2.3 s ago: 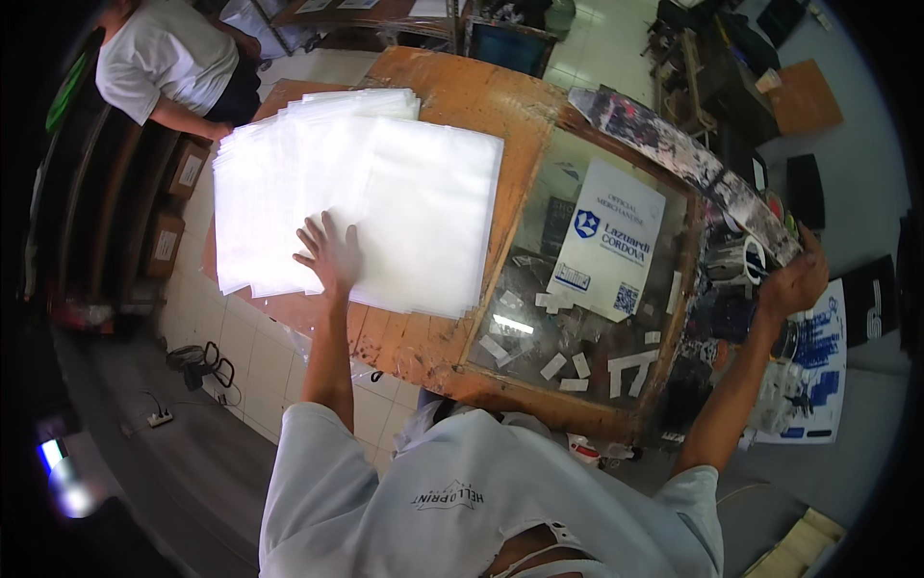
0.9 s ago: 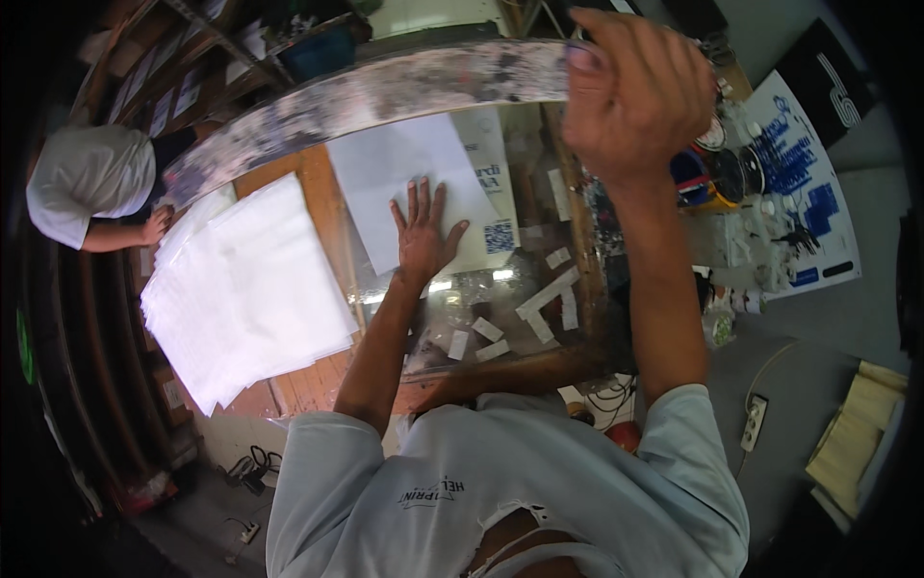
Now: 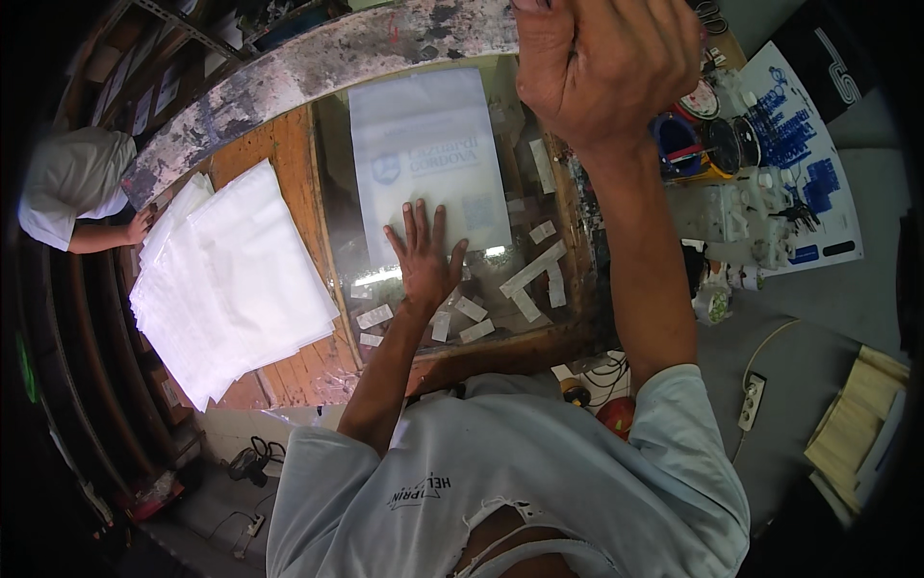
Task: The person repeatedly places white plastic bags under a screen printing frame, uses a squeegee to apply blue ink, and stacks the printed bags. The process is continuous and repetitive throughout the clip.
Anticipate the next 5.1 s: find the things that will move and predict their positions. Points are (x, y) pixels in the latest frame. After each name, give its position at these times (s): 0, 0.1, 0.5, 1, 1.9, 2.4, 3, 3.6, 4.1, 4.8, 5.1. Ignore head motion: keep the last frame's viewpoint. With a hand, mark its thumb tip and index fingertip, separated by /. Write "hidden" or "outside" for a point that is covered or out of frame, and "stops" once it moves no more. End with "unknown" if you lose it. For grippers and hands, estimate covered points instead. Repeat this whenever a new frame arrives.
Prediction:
wooden screen printing frame with blue mesh: (368, 51) (366, 52) (366, 56) (358, 63) (425, 156) (429, 161) (428, 155) (424, 153) (431, 150) (428, 161) (428, 159)
ink-stained squeegee: hidden hidden hidden hidden (403, 45) (419, 63) (415, 51) (455, 240) (455, 242) (419, 98) (418, 67)
right hand: outside outside outside outside (405, 52)/(381, 29) (427, 73)/(405, 58) (414, 52)/(400, 41) (453, 253)/(431, 232) (449, 243)/(425, 218) (414, 106)/(391, 82) (409, 79)/(388, 50)

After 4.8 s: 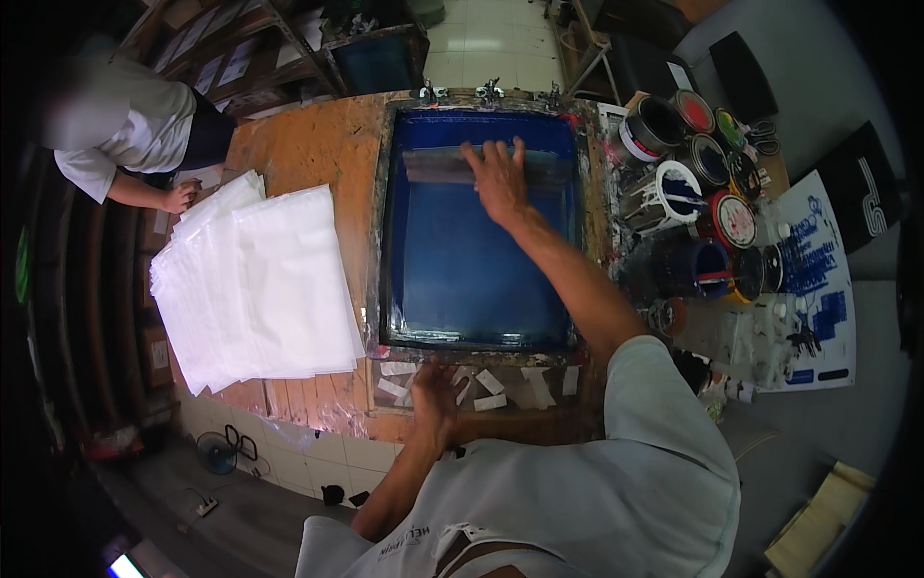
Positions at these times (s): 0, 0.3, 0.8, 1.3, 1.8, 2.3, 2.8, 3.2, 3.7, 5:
wooden screen printing frame with blue mesh: (481, 231) (481, 230) (478, 232) (480, 226) (435, 208) (458, 66) (472, 43) (485, 60) (474, 70) hidden
ink-stained squeegee: (487, 168) (492, 135) (494, 116) (489, 298) (442, 150) (478, 42) outside outside outside hidden
white plastic bag: hidden hidden hidden hidden (449, 286) (486, 240) (389, 207) (258, 252) stops
white plastic bag: (293, 282) (293, 282) (293, 282) (293, 282) (293, 282) (293, 282) (293, 282) (293, 282) (300, 296) (483, 239)
left hand: (430, 362)/(436, 352) (430, 366)/(435, 360) (436, 363)/(434, 365) (431, 355)/(432, 355) (357, 266)/(383, 255) (436, 157)/(428, 152) (279, 186)/(281, 190) (177, 275)/(166, 282) (359, 325)/(354, 320) (498, 313)/(488, 274)
right hand: (480, 174)/(465, 145) (481, 144)/(468, 111) (494, 122)/(481, 101) (489, 304)/(470, 274) (410, 156)/(466, 126) outside/(489, 1) outside outside outside unknown

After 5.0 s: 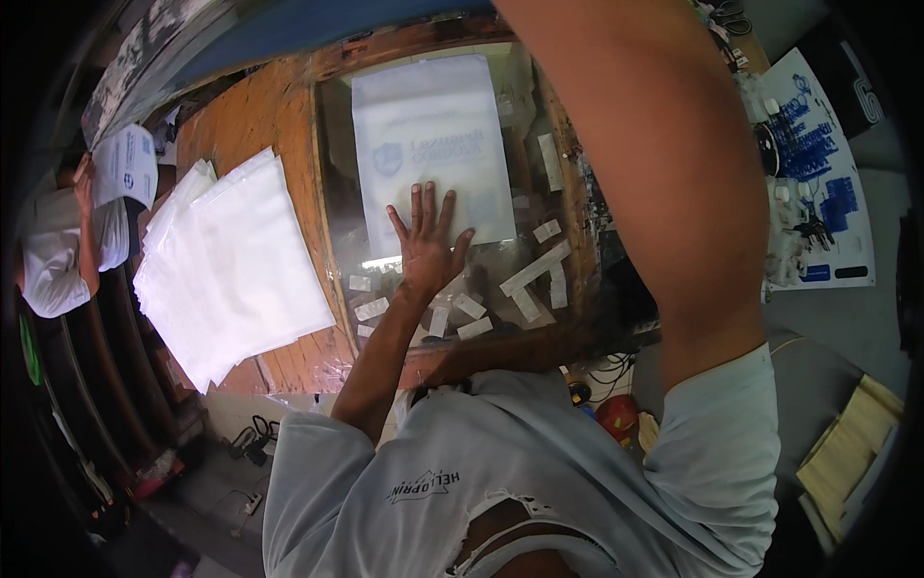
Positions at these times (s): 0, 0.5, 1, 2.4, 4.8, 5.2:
wooden screen printing frame with blue mesh: hidden (320, 13) (394, 139) (433, 151) hidden outside
ink-stained squeegee: hidden hidden (414, 220) (418, 54) hidden hidden
white plastic bag: (430, 156) (431, 156) hidden hidden (454, 160) (440, 153)
left hand: (468, 232)/(449, 193) (473, 237)/(453, 197) (355, 308)/(360, 268) (402, 297)/(407, 301) (375, 84)/(371, 78) (338, 79)/(339, 75)

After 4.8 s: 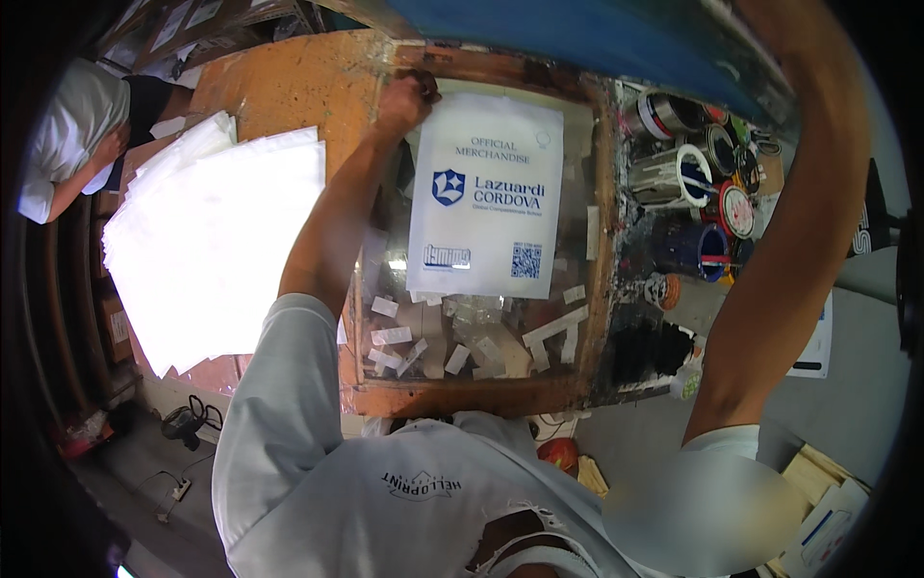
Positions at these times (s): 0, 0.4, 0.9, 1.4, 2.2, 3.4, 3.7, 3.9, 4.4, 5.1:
wooden screen printing frame with blue mesh: hidden outside outside (538, 8) (568, 34) (577, 75) (573, 60) (579, 55) (513, 206) (486, 188)
ink-stained squeegee: hidden hidden outside outside hidden hidden hidden hidden (508, 296) (488, 242)
white plastic bag: (487, 197) (493, 193) (230, 172) (192, 191) (192, 191) hidden hidden hidden hidden hidden
white plastic bag: (267, 231) (267, 231) (267, 231) (282, 250) (365, 189) (490, 195) (489, 195) (491, 198) hidden hidden
left hand: (436, 97)/(433, 88) (419, 82)/(420, 78) (142, 216)/(143, 217) (347, 296)/(333, 286) (413, 231)/(387, 196) (493, 285)/(492, 247) (492, 285)/(493, 246) (495, 289)/(495, 248) (416, 340)/(426, 314) (422, 322)/(424, 307)

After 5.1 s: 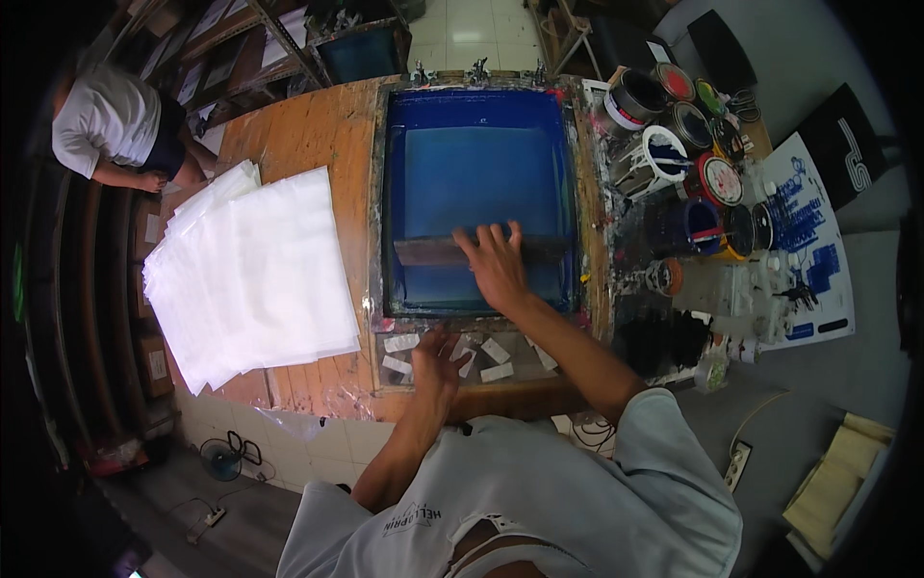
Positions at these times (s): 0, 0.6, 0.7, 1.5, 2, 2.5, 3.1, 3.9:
wooden screen printing frame with blue mesh: (479, 205) (476, 205) (476, 205) (476, 203) (472, 172) (402, 28) (444, 9) (471, 37)
ink-stained squeegee: (484, 251) (476, 112) (480, 105) (489, 192) (493, 228) (487, 52) outside outside
white plastic bag: hidden hidden hidden hidden hidden (479, 214) (396, 200) (191, 217)
white plastic bag: (286, 264) (286, 264) (286, 264) (286, 264) (286, 264) (286, 264) (286, 264) (309, 268)
left hand: (432, 331)/(437, 321) (433, 342)/(435, 341) (434, 344)/(435, 346) (432, 329)/(434, 330) (387, 309)/(391, 272) (418, 137)/(412, 123) (295, 170)/(294, 173) (360, 312)/(351, 311)
right hand: (477, 256)/(457, 229) (466, 124)/(454, 91) (471, 112)/(456, 84) (487, 202)/(474, 169) (429, 233)/(467, 189) outside/(488, 3) outside outside

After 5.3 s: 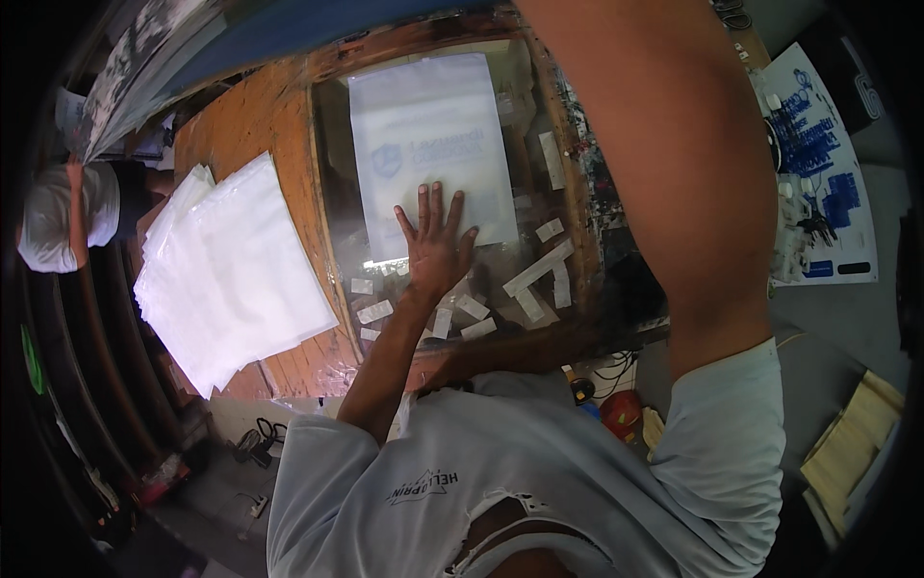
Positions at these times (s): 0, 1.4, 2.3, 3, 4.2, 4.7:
wooden screen printing frame with blue mesh: (318, 22) (423, 156) (434, 149) (430, 150) (342, 145) hidden
ink-stained squeegee: hidden (445, 245) (433, 134) (413, 40) (327, 97) hidden
white plastic bag: (430, 153) hidden hidden hidden (398, 216) (443, 157)
left hand: (471, 231)/(457, 195) (378, 302)/(394, 275) (408, 295)/(418, 286) (410, 303)/(411, 310) (257, 231)/(279, 198) (358, 94)/(354, 91)
right hand: outside (414, 248)/(409, 216) (426, 138)/(399, 116) (412, 44)/(387, 29) (225, 85)/(320, 55) unknown

